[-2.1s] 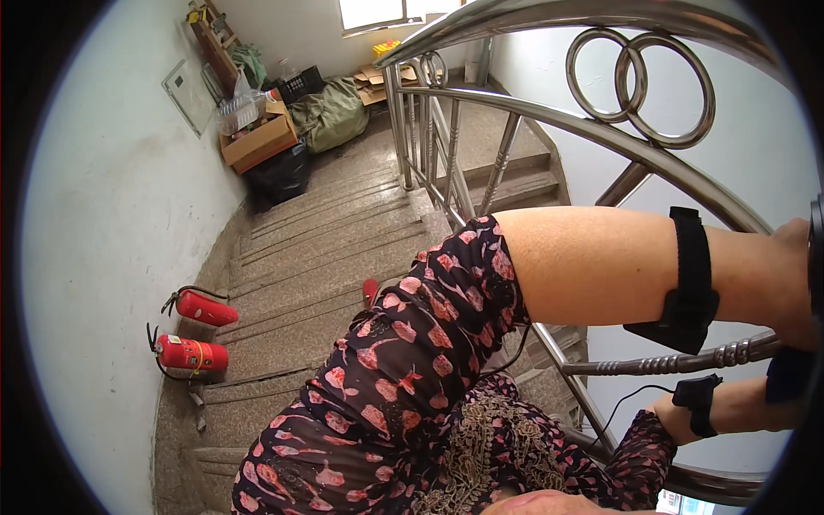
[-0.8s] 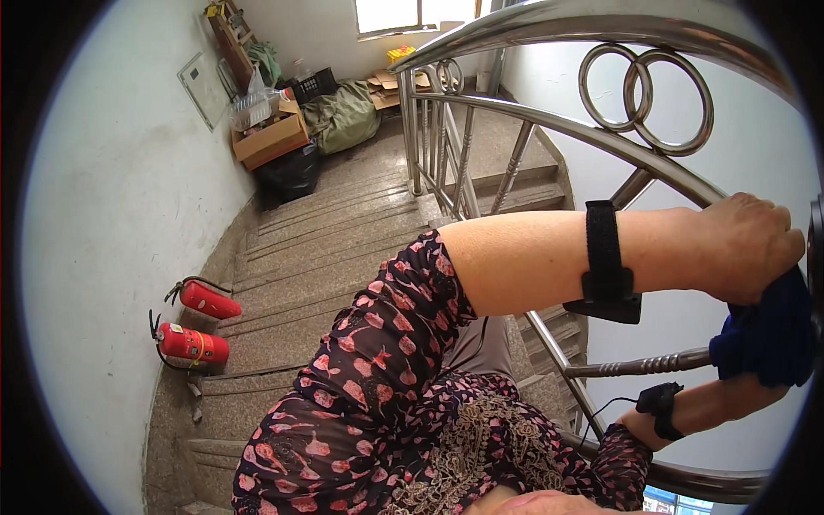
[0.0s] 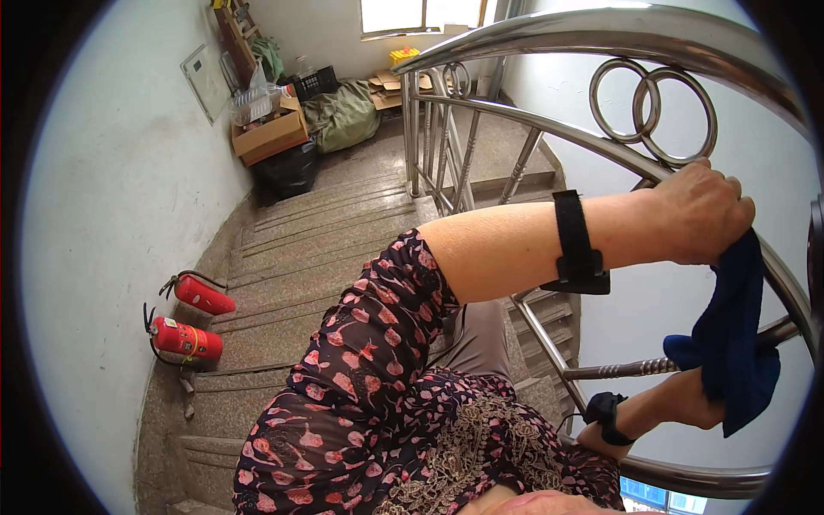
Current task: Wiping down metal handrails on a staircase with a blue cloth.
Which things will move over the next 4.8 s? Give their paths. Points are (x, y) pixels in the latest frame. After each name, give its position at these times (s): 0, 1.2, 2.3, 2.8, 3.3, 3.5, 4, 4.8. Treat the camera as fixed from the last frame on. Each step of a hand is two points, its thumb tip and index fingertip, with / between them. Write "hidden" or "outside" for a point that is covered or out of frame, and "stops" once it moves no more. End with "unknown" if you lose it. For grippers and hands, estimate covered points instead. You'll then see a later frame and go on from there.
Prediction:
dark blue cloth: (733, 335) (673, 225) (663, 171) (679, 164) (671, 149) (662, 146) stops
left hand: (716, 248)/(724, 217) (657, 197)/(669, 146) (637, 158)/(624, 113) (634, 147)/(623, 130) (635, 158)/(627, 135) (625, 155)/(619, 132) stops
right hand: (728, 351)/(743, 364) (690, 226)/(690, 216) (652, 168)/(683, 152) (701, 142)/(731, 148) (693, 120)/(720, 131) (687, 124)/(710, 130) (680, 128)/(705, 122) (677, 126)/(702, 125)

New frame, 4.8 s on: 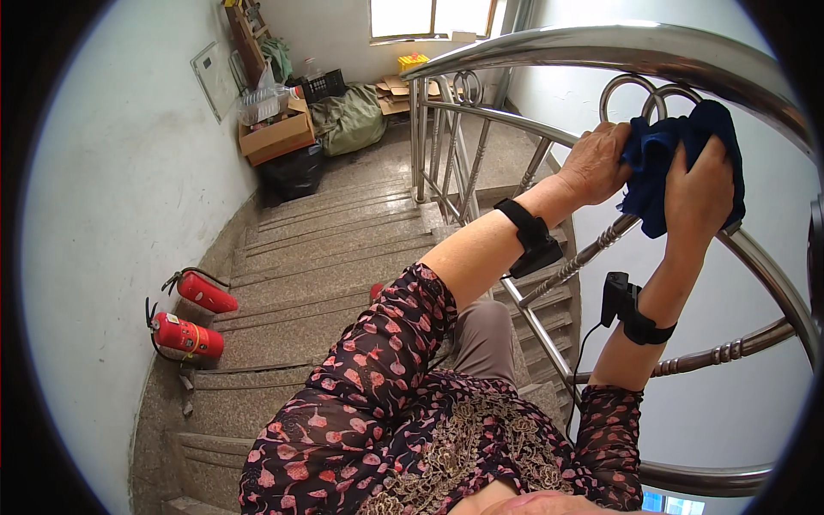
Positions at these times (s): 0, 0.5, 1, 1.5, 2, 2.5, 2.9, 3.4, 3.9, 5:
dark blue cloth: (664, 156) (664, 155) (664, 157) (664, 148) (663, 147) (642, 141) (668, 132) (663, 118) (663, 133) (558, 283)
left hand: (626, 164)/(623, 140) (627, 165)/(627, 137) (627, 144)/(629, 78) (651, 111)/(638, 88) (645, 138)/(635, 105) (605, 102)/(591, 93) (625, 52)/(625, 15) (650, 33)/outside (655, 143)/(629, 75) (554, 238)/(550, 246)
right hand: (682, 140)/(706, 139) (680, 139)/(706, 137) (681, 138)/(708, 139) (676, 133)/(707, 136) (673, 136)/(703, 139) (667, 137)/(694, 149) (651, 139)/(680, 144) (661, 126)/(689, 144) (670, 141)/(685, 153) (604, 264)/(608, 278)

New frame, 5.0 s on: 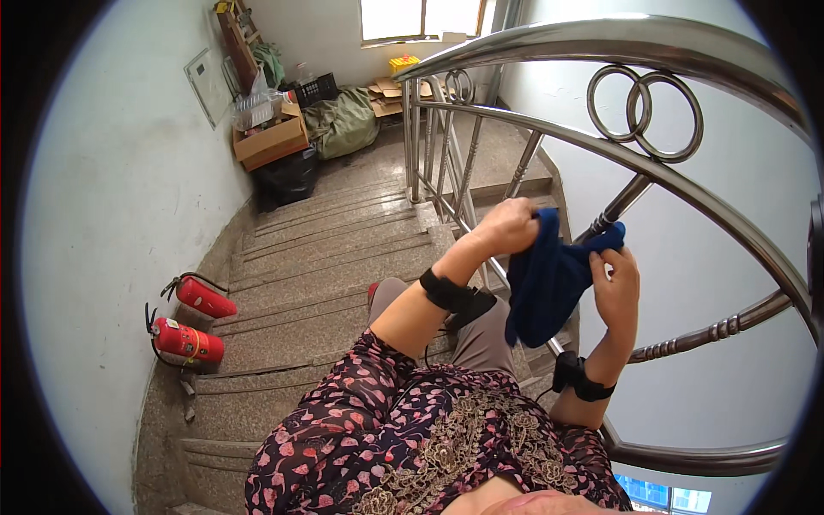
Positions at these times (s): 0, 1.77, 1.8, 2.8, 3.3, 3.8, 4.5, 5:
dark blue cloth: (554, 273) (585, 259) (587, 259) (664, 231) (659, 220) (647, 211) (625, 224) (590, 246)
left hand: (548, 229)/(544, 237) (578, 223)/(577, 216) (577, 224)/(577, 216) (648, 213)/(656, 154) (643, 202)/(652, 152) (637, 201)/(646, 165) (624, 233)/(618, 197) (595, 250)/(594, 222)
right hand: (598, 253)/(603, 266) (615, 238)/(616, 241) (620, 239)/(622, 239) (704, 188)/(715, 177) (681, 172)/(699, 173) (670, 167)/(689, 168) (638, 208)/(657, 210) (596, 222)/(620, 220)

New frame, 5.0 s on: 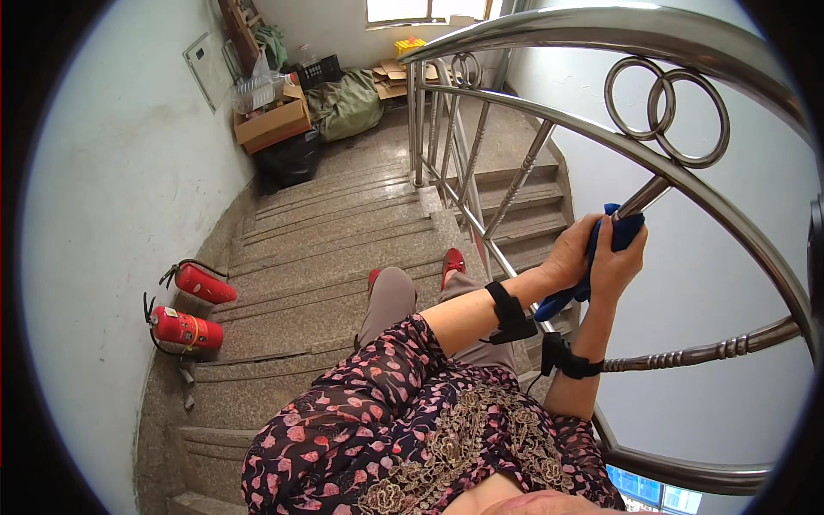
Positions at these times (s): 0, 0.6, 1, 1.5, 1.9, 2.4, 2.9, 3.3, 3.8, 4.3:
dark blue cloth: (599, 242) (587, 248) (576, 256) (567, 264) (561, 269) (551, 279) (540, 290) (530, 301) (544, 299) (582, 255)
left hand: (603, 246)/(603, 218) (588, 252)/(591, 226) (582, 254)/(584, 232) (571, 264)/(572, 244) (565, 266)/(566, 248) (554, 274)/(557, 257) (541, 284)/(544, 269) (527, 291)/(525, 285) (543, 282)/(538, 282) (564, 250)/(570, 251)
right hand: (607, 218)/(631, 217) (598, 228)/(614, 226) (588, 234)/(603, 232) (577, 243)/(589, 242) (569, 249)/(584, 246) (559, 257)/(574, 253) (550, 266)/(562, 265) (544, 274)/(554, 275) (566, 267)/(577, 265) (615, 221)/(631, 215)

